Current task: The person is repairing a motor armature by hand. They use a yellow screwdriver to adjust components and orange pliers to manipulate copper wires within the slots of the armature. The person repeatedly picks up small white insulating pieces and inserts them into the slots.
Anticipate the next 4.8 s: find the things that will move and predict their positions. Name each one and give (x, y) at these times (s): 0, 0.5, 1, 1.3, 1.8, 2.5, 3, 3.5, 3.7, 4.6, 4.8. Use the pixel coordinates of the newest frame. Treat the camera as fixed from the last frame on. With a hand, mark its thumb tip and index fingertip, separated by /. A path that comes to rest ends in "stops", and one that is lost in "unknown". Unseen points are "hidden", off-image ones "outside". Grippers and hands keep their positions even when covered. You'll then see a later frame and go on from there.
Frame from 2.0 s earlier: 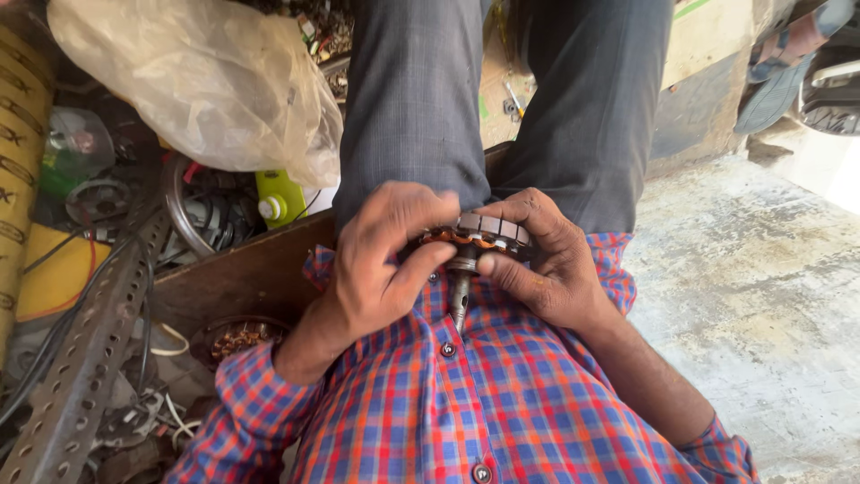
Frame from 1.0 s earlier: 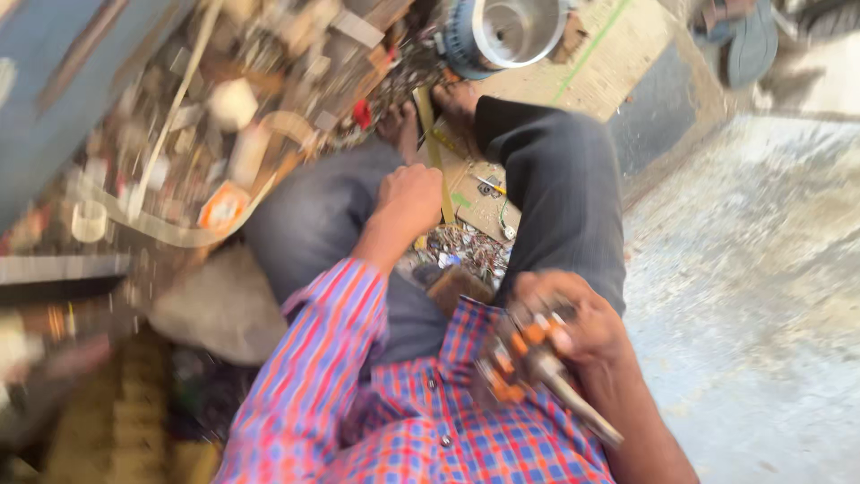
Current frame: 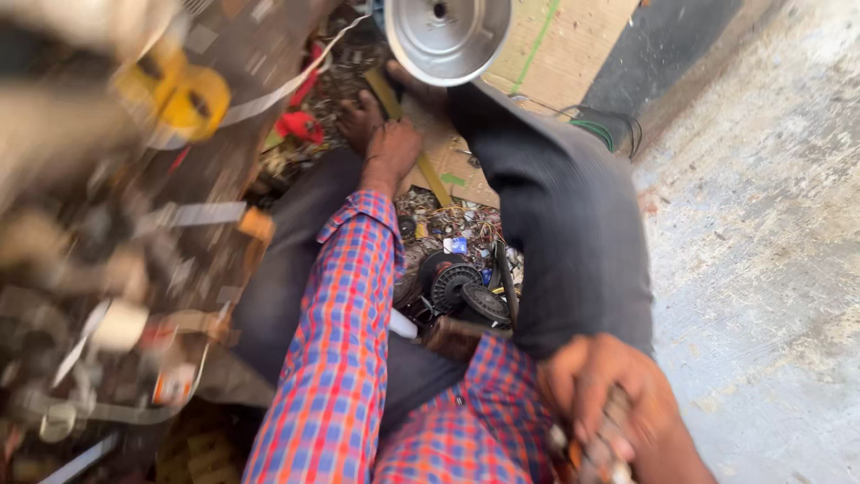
motor armature with copper windings: (598, 441) (440, 378) (437, 444) (428, 471) (427, 479) outside (416, 474) (420, 455) stops
yellow screwdriver: (329, 208) (250, 436) outside outside outside outside outside outside outside outside outside
left hand: (410, 142)/(409, 134) (253, 296)/(265, 279) outside outside outside outside outside (124, 426)/(96, 428) (63, 327)/(33, 331) (30, 293)/(62, 295) (39, 326)/(37, 325)
right hand: (627, 458)/(588, 435) (462, 393)/(449, 358) (449, 453)/(425, 427) outside/(415, 460) outside/(414, 474) outside/(409, 483) outside/(412, 468) (426, 460)/(413, 440) stops

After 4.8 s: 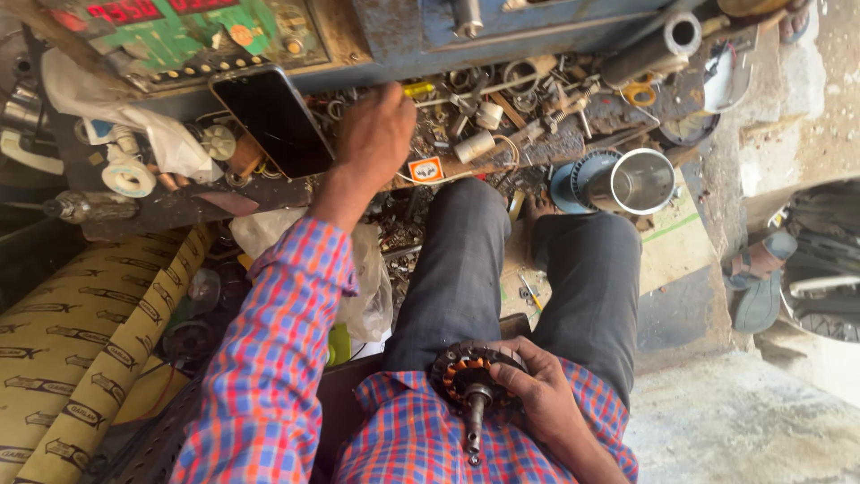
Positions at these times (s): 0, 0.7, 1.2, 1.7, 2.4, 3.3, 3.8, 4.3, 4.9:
orange-handled scissors: hidden (578, 436) (581, 426) (538, 371) (558, 356) (554, 376) (541, 382) (572, 411) (590, 445)
small white insulating piece: hidden (531, 315) (532, 319) (536, 327) (521, 316) (537, 329) (533, 335) (522, 321) (514, 318)
left hand: (405, 114)/(400, 113) (525, 314)/(527, 308) (526, 318)/(526, 308) (531, 322)/(524, 297) (527, 319)/(523, 296) (533, 327)/(525, 302) (532, 332)/(525, 305) (520, 322)/(524, 303) (508, 320)/(513, 300)
right hand: (496, 368)/(485, 355) (571, 432)/(581, 413) (583, 460)/(591, 427) (527, 405)/(534, 349) (545, 392)/(552, 340) (551, 412)/(551, 360) (530, 414)/(536, 360) (577, 436)/(583, 410) (525, 326)/(524, 316)

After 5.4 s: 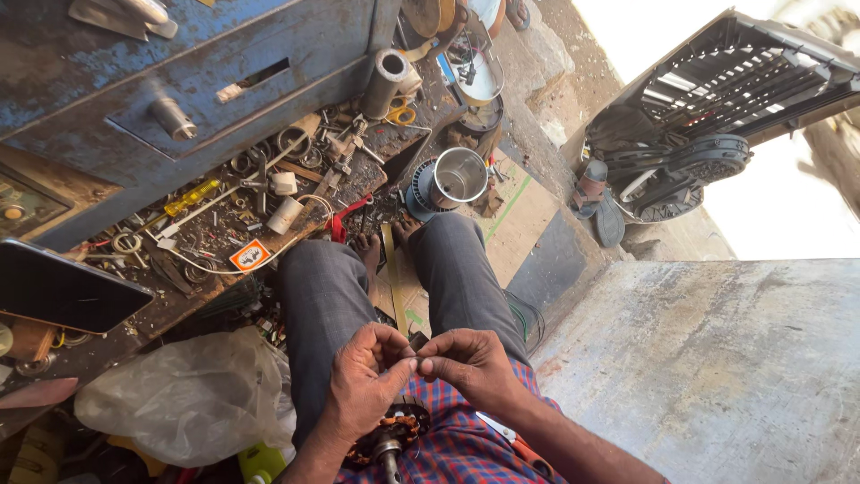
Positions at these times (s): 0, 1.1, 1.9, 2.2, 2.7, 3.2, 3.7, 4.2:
motor armature with copper windings: (387, 430) (385, 439) (369, 421) (372, 416) (379, 405) (384, 401) (374, 407) (374, 411)
small white insulating piece: (417, 360) (423, 342) (353, 424) (356, 419) (366, 400) (375, 395) (377, 410) (381, 410)
left hand: (411, 360)/(404, 347) (429, 339)/(427, 332) (386, 444)/(382, 430) (379, 441)/(382, 425) (388, 422)/(386, 409) (402, 426)/(395, 406) (398, 421)/(380, 394) (393, 412)/(384, 399)
right hand: (426, 365)/(421, 361) (408, 404)/(400, 366) (412, 429)/(396, 402) (411, 426)/(399, 407) (411, 420)/(406, 400) (412, 417)/(407, 398) (408, 428)/(404, 402) (415, 415)/(408, 399)

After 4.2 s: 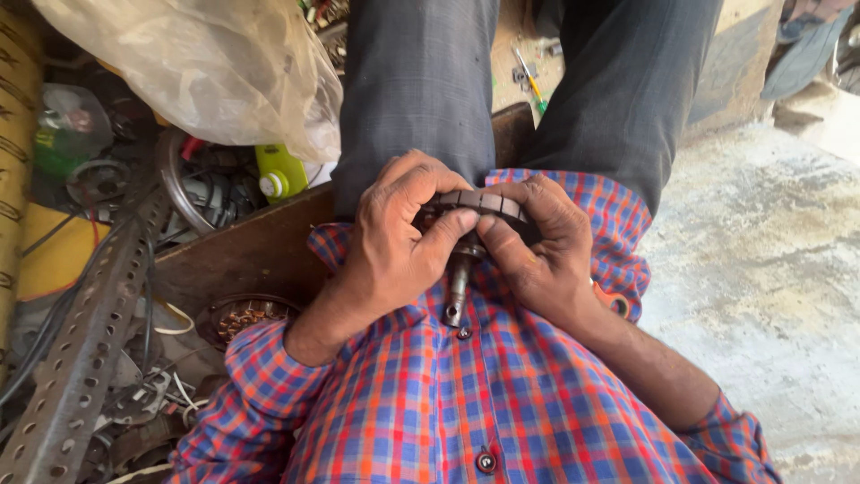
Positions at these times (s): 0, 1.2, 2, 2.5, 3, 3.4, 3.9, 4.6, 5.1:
motor armature with copper windings: (470, 218) (484, 207) (476, 206) (477, 213) (482, 208) (470, 211) (473, 202) stops
small white insulating piece: (476, 218) (508, 191) (508, 191) (491, 199) (474, 208) (460, 215) (481, 184) (496, 176) (501, 174)
left hand: (465, 212)/(460, 191) (438, 207)/(457, 183) (448, 208)/(450, 197) (461, 209)/(463, 197) (474, 213)/(469, 205) (439, 225)/(439, 210) (468, 210)/(469, 195) (468, 209)/(479, 190) (484, 214)/(485, 192)
right hand: (485, 224)/(484, 201) (497, 225)/(492, 189) (478, 228)/(476, 189) (486, 245)/(480, 204) (470, 229)/(472, 192) (490, 229)/(484, 190) (493, 215)/(484, 188) stops

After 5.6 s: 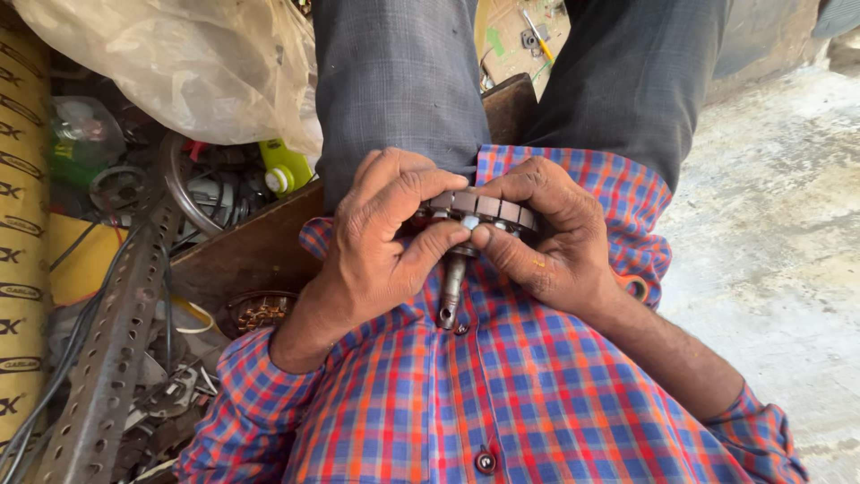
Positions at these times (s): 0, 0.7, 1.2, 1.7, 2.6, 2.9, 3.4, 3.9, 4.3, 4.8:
motor armature with copper windings: (470, 219) (460, 217) (462, 207) (463, 227) (454, 181) (416, 224) (431, 187) (392, 255) (407, 249) (403, 239)
left hand: (463, 222)/(452, 176) (434, 226)/(460, 210) (402, 200)/(413, 160) (437, 228)/(460, 215) (440, 234)/(438, 178) (421, 156)/(408, 148) (341, 268)/(286, 151) (460, 305)/(319, 180) (446, 282)/(385, 179) (433, 284)/(389, 180)
right hand: (476, 236)/(478, 202) (489, 230)/(478, 187) (508, 190)/(485, 162) (507, 226)/(479, 186) (521, 133)/(481, 118) (462, 288)/(500, 175) (446, 223)/(463, 166) (494, 298)/(499, 198) (532, 177)/(512, 156) (483, 221)/(468, 213)

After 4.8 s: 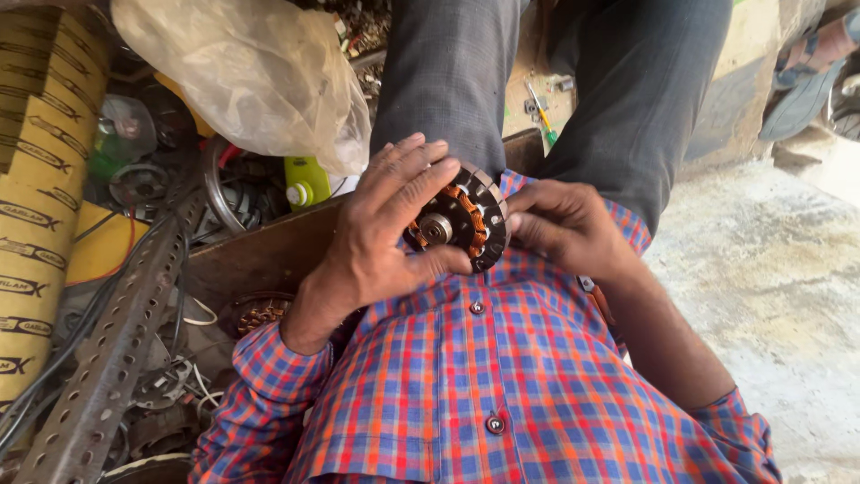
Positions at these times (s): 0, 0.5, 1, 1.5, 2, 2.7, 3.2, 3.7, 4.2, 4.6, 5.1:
motor armature with copper windings: (450, 221) (462, 221) (457, 206) (461, 203) (458, 204) (455, 202) (459, 197) (464, 193) (460, 194) (461, 200) (454, 205)
left hand: (468, 266)/(450, 167) (475, 232)/(490, 221) (446, 306)/(451, 305) (491, 212)/(506, 203) (493, 230)/(498, 214) (463, 212)/(460, 210) (487, 252)/(495, 230) (498, 252)/(496, 234) (477, 241)/(483, 230) (451, 231)/(450, 220) (475, 219)/(474, 209)
right hand: (511, 224)/(498, 217) (501, 227)/(490, 218) (488, 293)/(478, 264) (535, 247)/(531, 234) (564, 272)/(559, 241) (512, 236)/(520, 224) (505, 248)/(512, 232) (502, 253)/(506, 233) (501, 249)/(504, 233) (530, 210)/(521, 201) (507, 206)/(496, 210)

